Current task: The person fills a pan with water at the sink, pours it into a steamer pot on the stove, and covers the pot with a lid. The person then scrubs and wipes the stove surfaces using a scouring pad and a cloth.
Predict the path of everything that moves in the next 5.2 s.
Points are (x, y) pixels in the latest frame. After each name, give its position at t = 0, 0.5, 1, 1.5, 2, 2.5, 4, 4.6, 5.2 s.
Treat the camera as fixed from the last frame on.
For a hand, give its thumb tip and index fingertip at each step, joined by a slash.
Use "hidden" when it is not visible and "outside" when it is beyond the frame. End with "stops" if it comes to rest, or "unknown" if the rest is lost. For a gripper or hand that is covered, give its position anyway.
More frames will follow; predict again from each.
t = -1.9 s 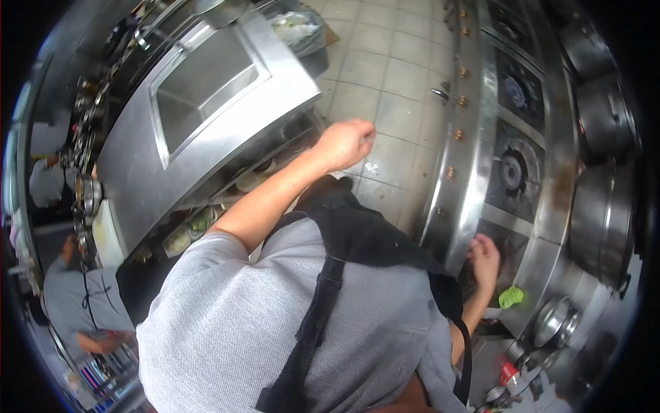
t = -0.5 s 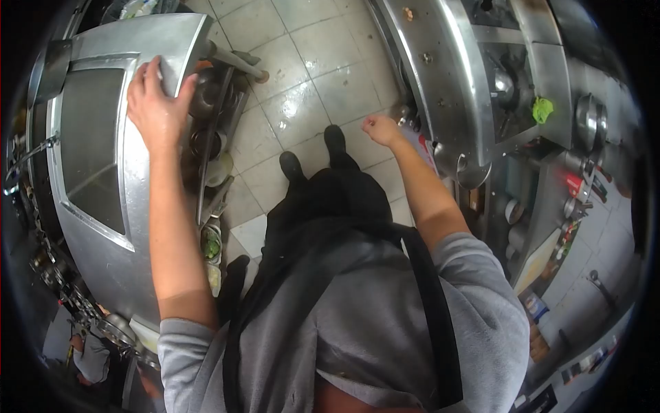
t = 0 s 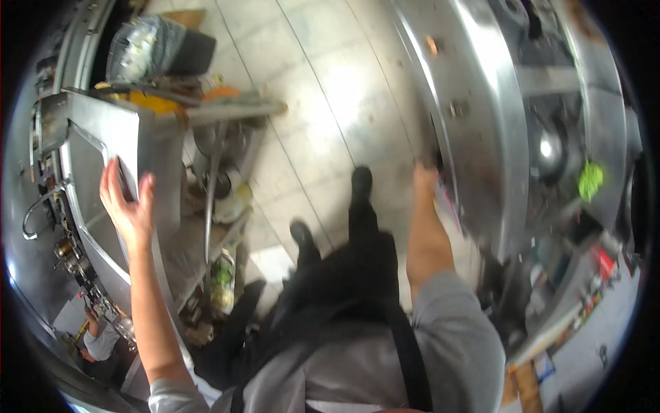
orange frying pan with black handle: hidden hidden (407, 98) (328, 105) (114, 13) (84, 100) (84, 131) (69, 144) (76, 237)
left hand: (148, 176)/(115, 159) (148, 175)/(118, 153) (149, 176)/(116, 158) (139, 191)/(103, 174) (93, 203)/(76, 187) (72, 176)/(70, 188) unknown
right hand: (418, 159)/(433, 167) (431, 147)/(436, 152) (388, 150)/(388, 155) (374, 224)/(384, 229) (264, 231)/(281, 241) (170, 251)/(178, 257) (135, 216)/(143, 216) (127, 237)/(125, 226) (108, 261)/(110, 254)

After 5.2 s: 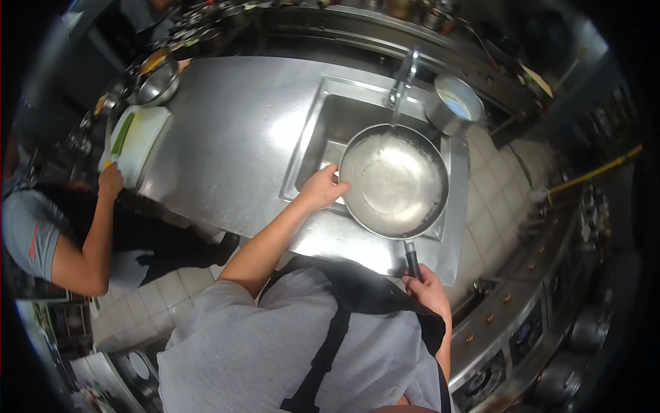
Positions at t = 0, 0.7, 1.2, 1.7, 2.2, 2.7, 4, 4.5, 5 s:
left hand: (349, 186)/(338, 171) (339, 188)/(336, 176) (340, 188)/(337, 175) (332, 177)/(326, 170) (333, 179)/(330, 173) unknown

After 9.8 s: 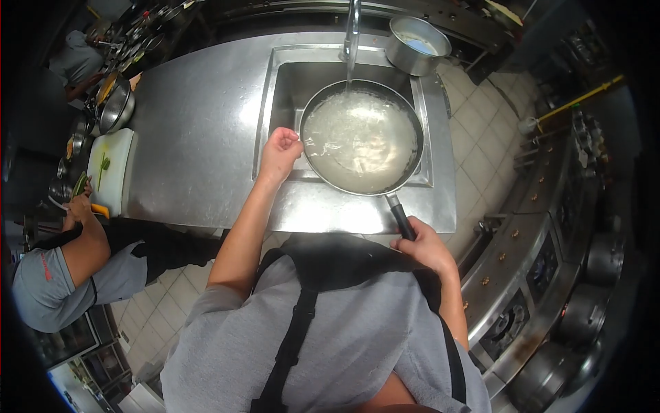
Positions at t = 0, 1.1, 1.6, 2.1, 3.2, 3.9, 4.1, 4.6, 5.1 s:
orange frying pan with black handle: (362, 137) (363, 137) (362, 136) (363, 137) (364, 138) (366, 139) (365, 138) (366, 138) (397, 138)
left hand: (300, 143)/(296, 138) (301, 143)/(297, 138) (301, 143)/(297, 137) (301, 141)/(297, 136) (309, 134)/(310, 129) (309, 132)/(316, 126) (309, 133)/(317, 128) (315, 148)/(319, 127) (338, 145)/(342, 117)
right hand: (394, 243)/(402, 238) (394, 243)/(400, 235) (394, 243)/(400, 236) (395, 243)/(400, 236) (394, 242)/(400, 237) (397, 223)/(395, 228) (414, 156)/(415, 159) (412, 161)/(410, 150) (444, 167)/(451, 150)

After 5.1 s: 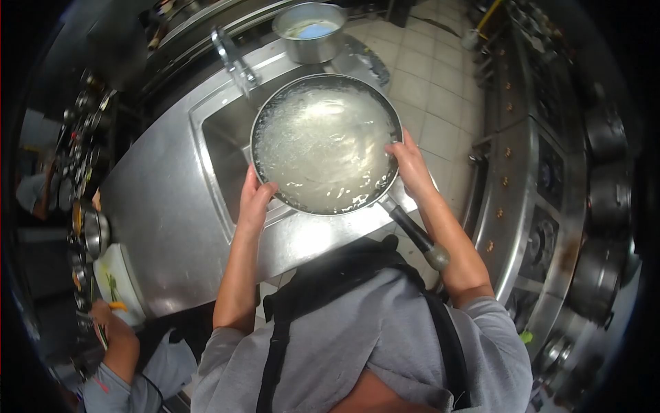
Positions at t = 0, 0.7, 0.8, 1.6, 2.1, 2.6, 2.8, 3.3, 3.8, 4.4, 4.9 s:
orange frying pan with black handle: (326, 145) (506, 199) (528, 221) (594, 323) (611, 329) hidden hidden (611, 330) hidden hidden hidden
left hand: (274, 184)/(267, 153) (457, 200)/(461, 155) (493, 215)/(498, 173) (606, 300)/(603, 297) unknown
right hand: (389, 147)/(390, 122) (532, 237)/(534, 215) (545, 258)/(550, 237) (582, 356)/(580, 352) unknown

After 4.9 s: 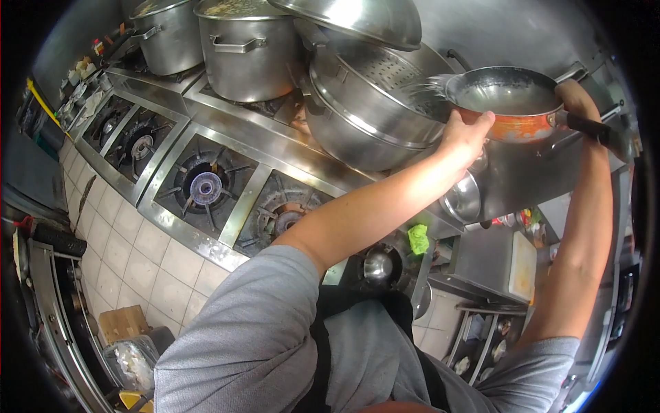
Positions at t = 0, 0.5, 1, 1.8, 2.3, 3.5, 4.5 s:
orange frying pan with black handle: (506, 104) (498, 77) (505, 92) (293, 374) outside outside outside
left hand: (492, 113)/(479, 120) (479, 118)/(479, 125) (469, 153)/(471, 149) (279, 398)/(278, 384) outside outside outside
right hand: (560, 97)/(561, 108) (546, 46)/(546, 49) (583, 85)/(583, 60) (357, 370)/(361, 346) outside outside outside

